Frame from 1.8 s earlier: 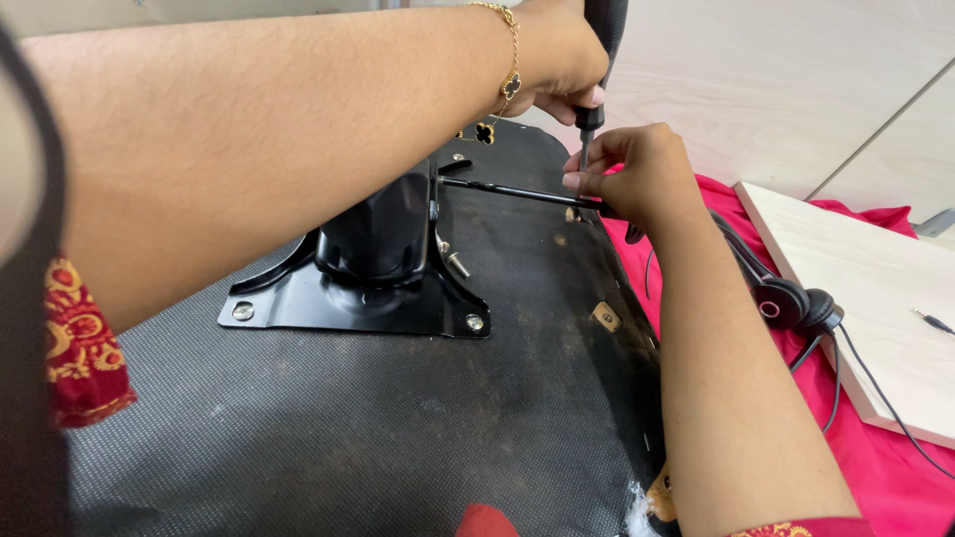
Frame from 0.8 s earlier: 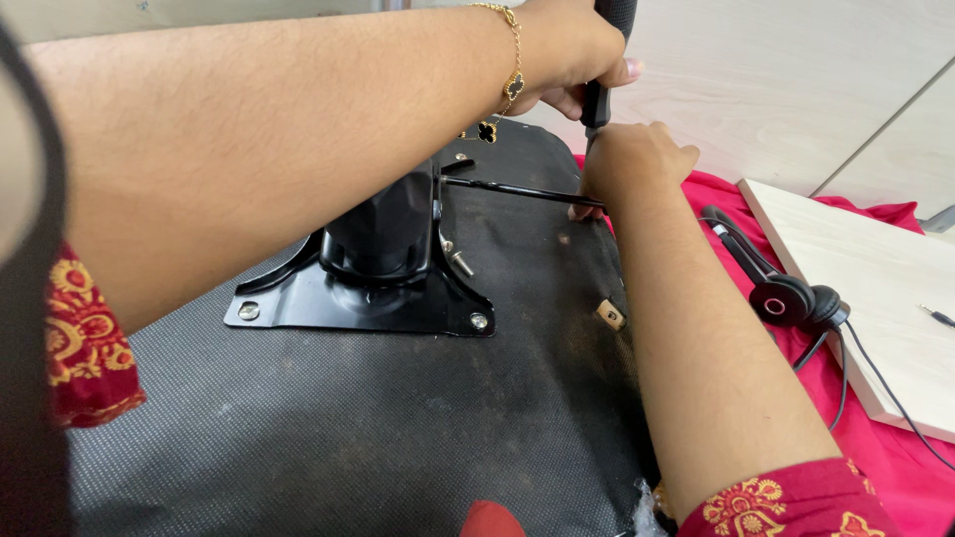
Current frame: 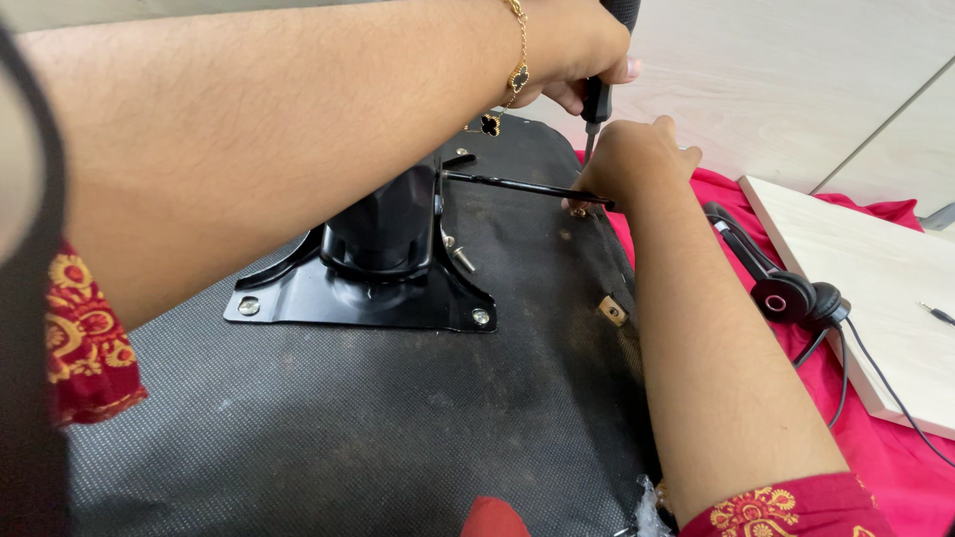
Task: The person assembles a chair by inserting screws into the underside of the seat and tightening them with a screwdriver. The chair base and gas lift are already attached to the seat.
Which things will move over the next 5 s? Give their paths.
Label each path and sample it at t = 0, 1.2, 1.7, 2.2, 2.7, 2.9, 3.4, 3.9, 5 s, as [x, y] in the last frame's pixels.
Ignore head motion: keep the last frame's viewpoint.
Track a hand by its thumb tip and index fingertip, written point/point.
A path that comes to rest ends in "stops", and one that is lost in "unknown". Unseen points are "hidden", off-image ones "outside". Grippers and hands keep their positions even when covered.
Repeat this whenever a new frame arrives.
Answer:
black-handled screwdriver: [595, 104] [591, 105] [583, 105] [578, 107] [576, 104] [576, 106] [581, 107] stops
left hand: [635, 64]/[612, 68] [616, 68]/[601, 73] [546, 89]/[588, 47] [480, 117]/[563, 65] [486, 110]/[551, 68] [487, 112]/[548, 69] [488, 116]/[552, 69] [512, 106]/[561, 65] [520, 104]/[562, 81]
right hand: [571, 213]/[600, 179] [577, 188]/[577, 173] [573, 185]/[590, 179] [561, 192]/[587, 179] [566, 177]/[577, 166] [571, 169]/[579, 159] [568, 168]/[588, 164] [564, 172]/[587, 163] [555, 175]/[591, 169]

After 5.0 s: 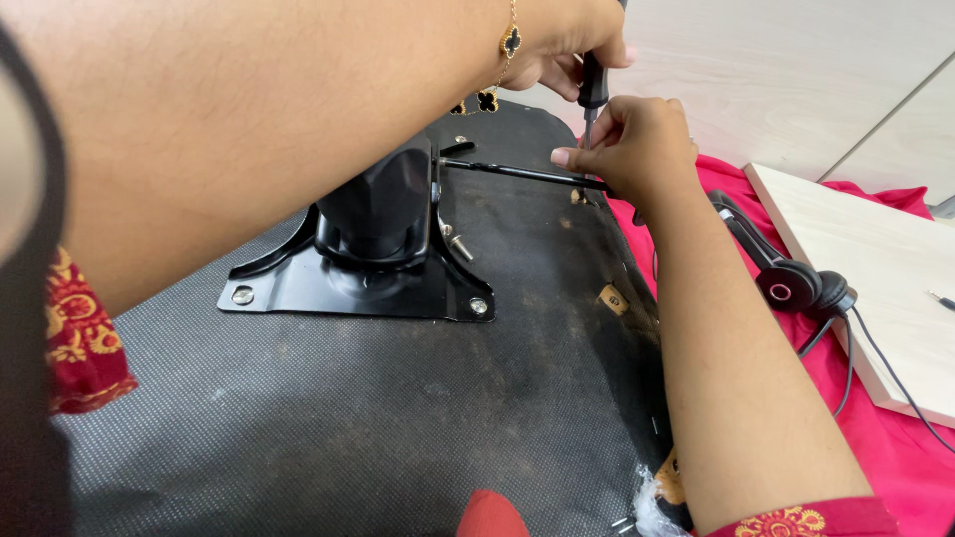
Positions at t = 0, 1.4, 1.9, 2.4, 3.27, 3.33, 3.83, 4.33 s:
left hand: [524, 77]/[569, 54] [519, 89]/[575, 24] unknown
right hand: [559, 163]/[597, 156] [580, 158]/[598, 151] [577, 158]/[599, 151] [576, 157]/[599, 151] [578, 159]/[601, 153] [578, 160]/[603, 156] [587, 150]/[591, 138] [581, 149]/[597, 141]

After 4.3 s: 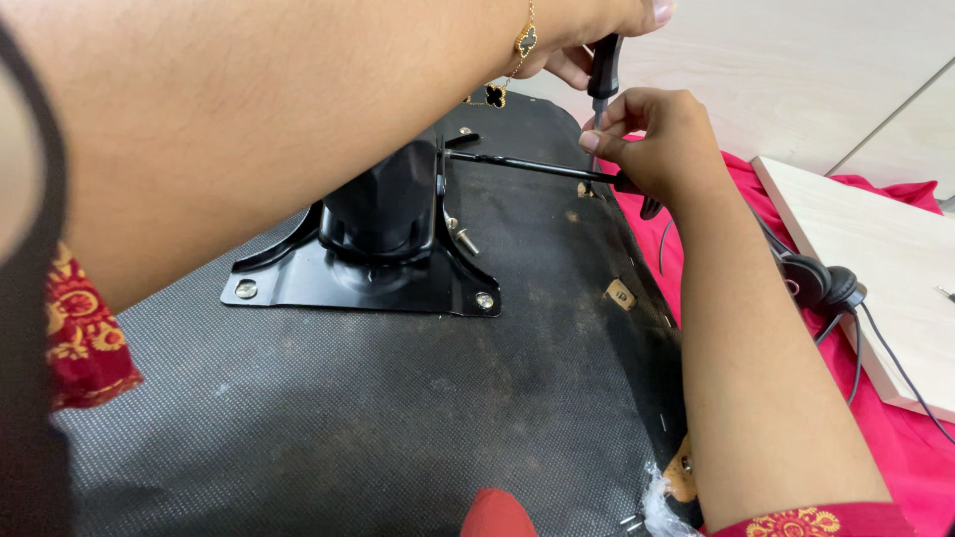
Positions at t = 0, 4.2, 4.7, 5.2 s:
left hand: [477, 71]/outside [513, 77]/[601, 33] [477, 87]/[532, 37] [455, 86]/[503, 30]
right hand: [588, 142]/[603, 134] [575, 149]/[604, 145] [581, 112]/[611, 73] [585, 106]/[604, 80]

